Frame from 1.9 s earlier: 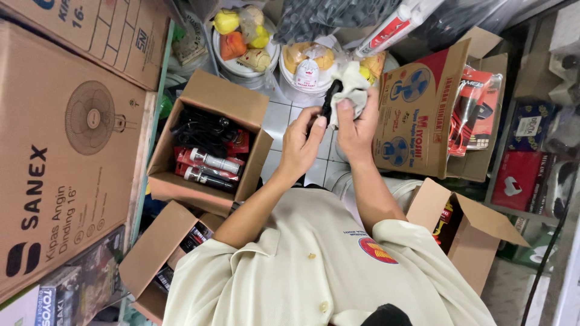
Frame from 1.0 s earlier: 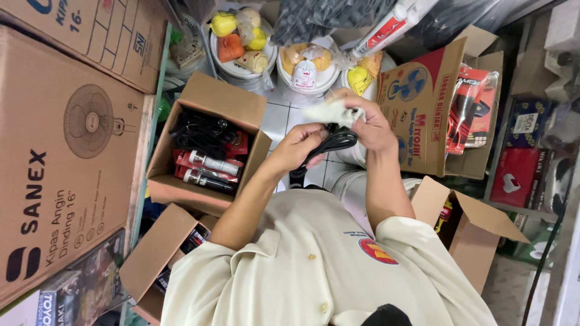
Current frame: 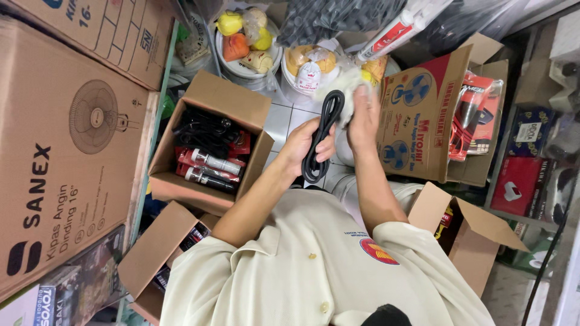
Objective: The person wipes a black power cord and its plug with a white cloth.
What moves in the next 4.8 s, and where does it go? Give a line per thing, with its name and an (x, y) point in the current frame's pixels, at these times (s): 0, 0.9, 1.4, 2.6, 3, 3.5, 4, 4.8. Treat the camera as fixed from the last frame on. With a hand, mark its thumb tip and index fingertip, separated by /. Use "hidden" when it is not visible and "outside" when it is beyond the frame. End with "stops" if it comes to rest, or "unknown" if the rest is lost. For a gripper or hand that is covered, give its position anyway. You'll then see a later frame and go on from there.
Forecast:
black power cord: (322, 134) (323, 131) (323, 116) (323, 113) (316, 117) (294, 90) (290, 85) (290, 98)
white cloth: (346, 91) (339, 100) (349, 100) (348, 106) (353, 93) (316, 107) (317, 110) (327, 123)
left hand: (323, 120)/(330, 132) (319, 116)/(325, 133) (330, 124)/(329, 124) (328, 122)/(322, 122) (318, 113)/(317, 118) (297, 96)/(298, 97) (299, 91)/(302, 88) (284, 86)/(298, 91)
right hand: (364, 91)/(355, 86) (341, 98)/(338, 91) (349, 103)/(350, 94) (361, 92)/(361, 91) (357, 88)/(362, 84) (312, 132)/(315, 110) (319, 125)/(317, 109) (331, 117)/(329, 104)

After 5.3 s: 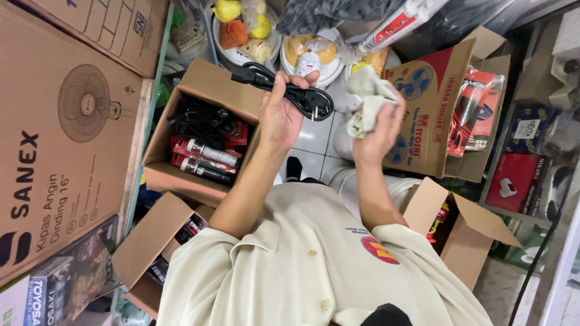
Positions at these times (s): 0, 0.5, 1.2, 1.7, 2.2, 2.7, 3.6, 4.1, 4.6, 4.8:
black power cord: (286, 89) (295, 85) (315, 93) (306, 96) (302, 104) (298, 107) (307, 114) (303, 111) (309, 111) (312, 110)
white cloth: (368, 100) (329, 99) (356, 103) (334, 98) (343, 107) (374, 112) (343, 123) (353, 120) (351, 132) (354, 137)
left hand: (277, 76)/(288, 83) (312, 88)/(315, 85) (329, 105)/(321, 96) (320, 106)/(314, 99) (313, 105)/(311, 102) (304, 101)/(305, 101) (312, 106)/(312, 106) (311, 107)/(310, 107) (321, 111)/(320, 110) (323, 109)/(321, 107)
right hand: (389, 104)/(387, 88) (323, 113)/(321, 99) (382, 97)/(365, 91) (337, 110)/(334, 101) (351, 109)/(355, 92) (409, 99)/(380, 96) (352, 104)/(349, 110) (346, 107)/(350, 105) (356, 114)/(357, 114) (360, 122)/(359, 125)

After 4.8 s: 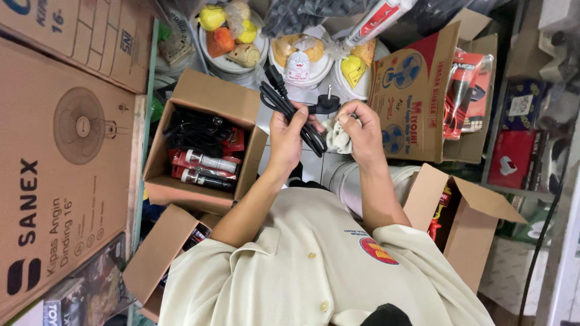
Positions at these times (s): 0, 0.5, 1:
black power cord: (294, 112) (318, 109) (327, 93)
white cloth: (339, 134) (375, 141) (366, 116)
left hand: (305, 110)/(303, 108) (328, 108)/(325, 105) (342, 92)/(348, 90)
right hand: (343, 119)/(342, 122) (368, 132)/(375, 117) (381, 104)/(373, 89)

